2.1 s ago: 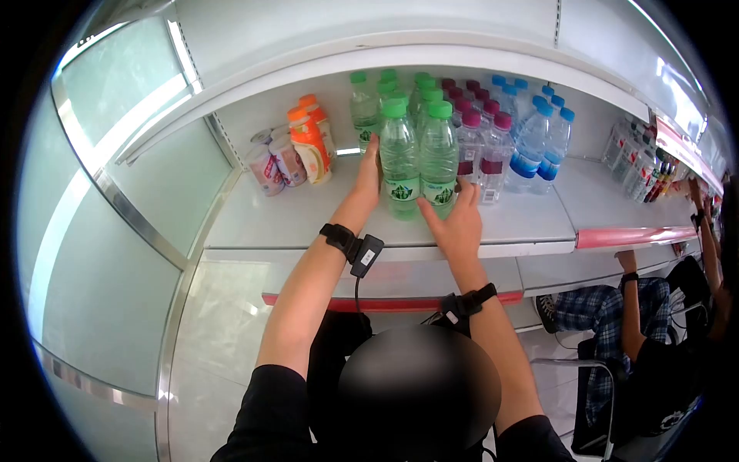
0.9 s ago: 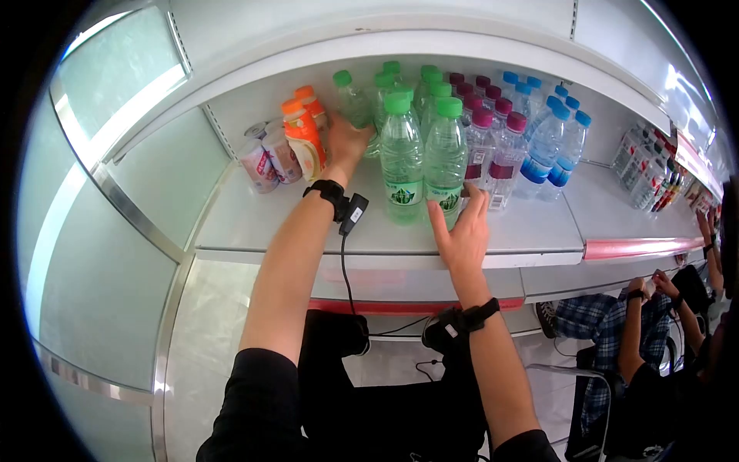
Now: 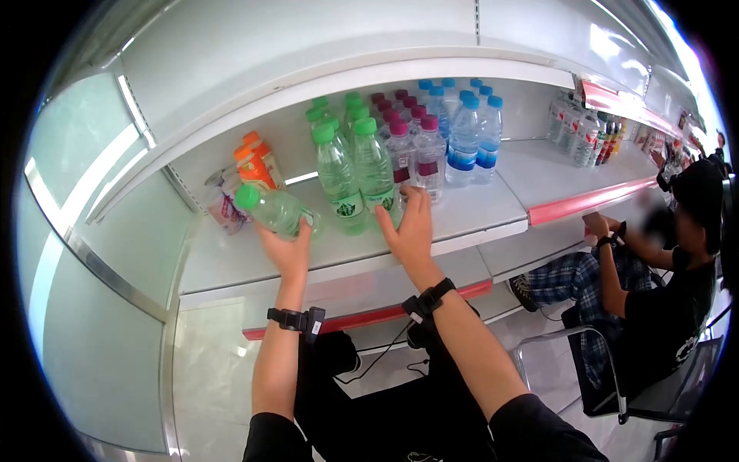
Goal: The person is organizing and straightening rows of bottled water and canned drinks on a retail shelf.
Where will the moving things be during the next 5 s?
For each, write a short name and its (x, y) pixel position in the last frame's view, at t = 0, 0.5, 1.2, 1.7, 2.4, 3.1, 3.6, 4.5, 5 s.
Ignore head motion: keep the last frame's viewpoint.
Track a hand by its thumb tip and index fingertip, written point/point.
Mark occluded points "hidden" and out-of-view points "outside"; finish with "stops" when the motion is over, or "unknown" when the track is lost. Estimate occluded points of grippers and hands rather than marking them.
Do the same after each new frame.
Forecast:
green-capped water bottle: (278, 211) (279, 229) (502, 172) (489, 151) stops
orange and white drink bottle: (254, 173) (254, 173) (254, 173) (254, 173) (257, 183) (305, 156) (303, 151) stops
orange and white drink bottle: (266, 159) (266, 159) (266, 159) (266, 159) (266, 159) (266, 159) (266, 159) (264, 166) (292, 169)
left hand: (302, 214)/(273, 201) (307, 233)/(271, 219) (300, 249)/(288, 237) (308, 253)/(287, 233) (259, 165)/(234, 159) (307, 145)/(285, 128) (314, 161)/(290, 151) (268, 167)/(268, 145) (297, 154)/(273, 120)
right hand: (377, 205)/(404, 185) (356, 262)/(366, 220) (483, 195)/(504, 174) (469, 179)/(492, 164) (485, 184)/(506, 175) stops

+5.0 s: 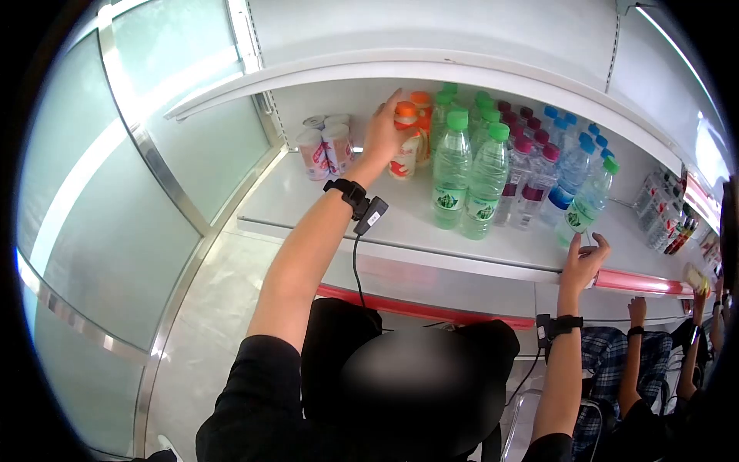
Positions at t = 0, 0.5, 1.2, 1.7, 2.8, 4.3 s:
pink and white drink can: (337, 150) (337, 150) (337, 150) (337, 150) (339, 151) (391, 125)
left hand: (414, 129)/(401, 88) (399, 152)/(380, 133) (410, 169)/(405, 153) (421, 170)/(409, 147) (348, 148)/(325, 124) (329, 146)/(305, 126)

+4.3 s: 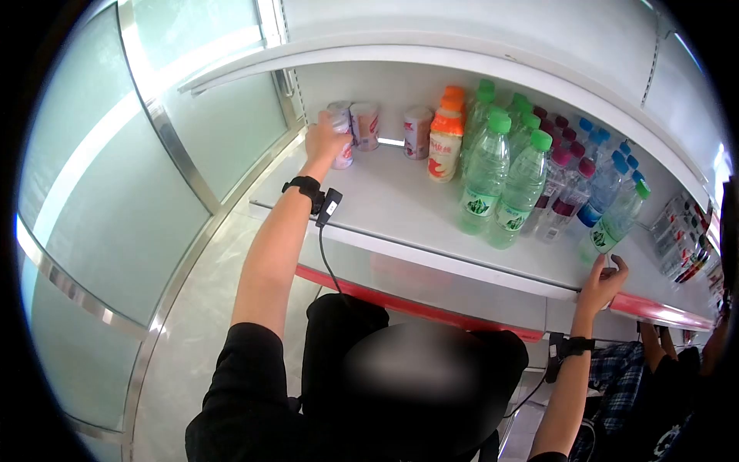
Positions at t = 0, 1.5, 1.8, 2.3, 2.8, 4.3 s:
pink and white drink can: (341, 147) (415, 147) stops
pink and white drink can: (365, 126) (370, 123) (396, 128) (398, 116) stops
pink and white drink can: (339, 110) (339, 110) (339, 110) (350, 121) (379, 138) (387, 143)
left hand: (353, 135)/(330, 111) (355, 116)/(360, 123) (366, 119)/(376, 125) (355, 121)/(328, 113) (372, 142)/(368, 133) (386, 189)/(376, 171)

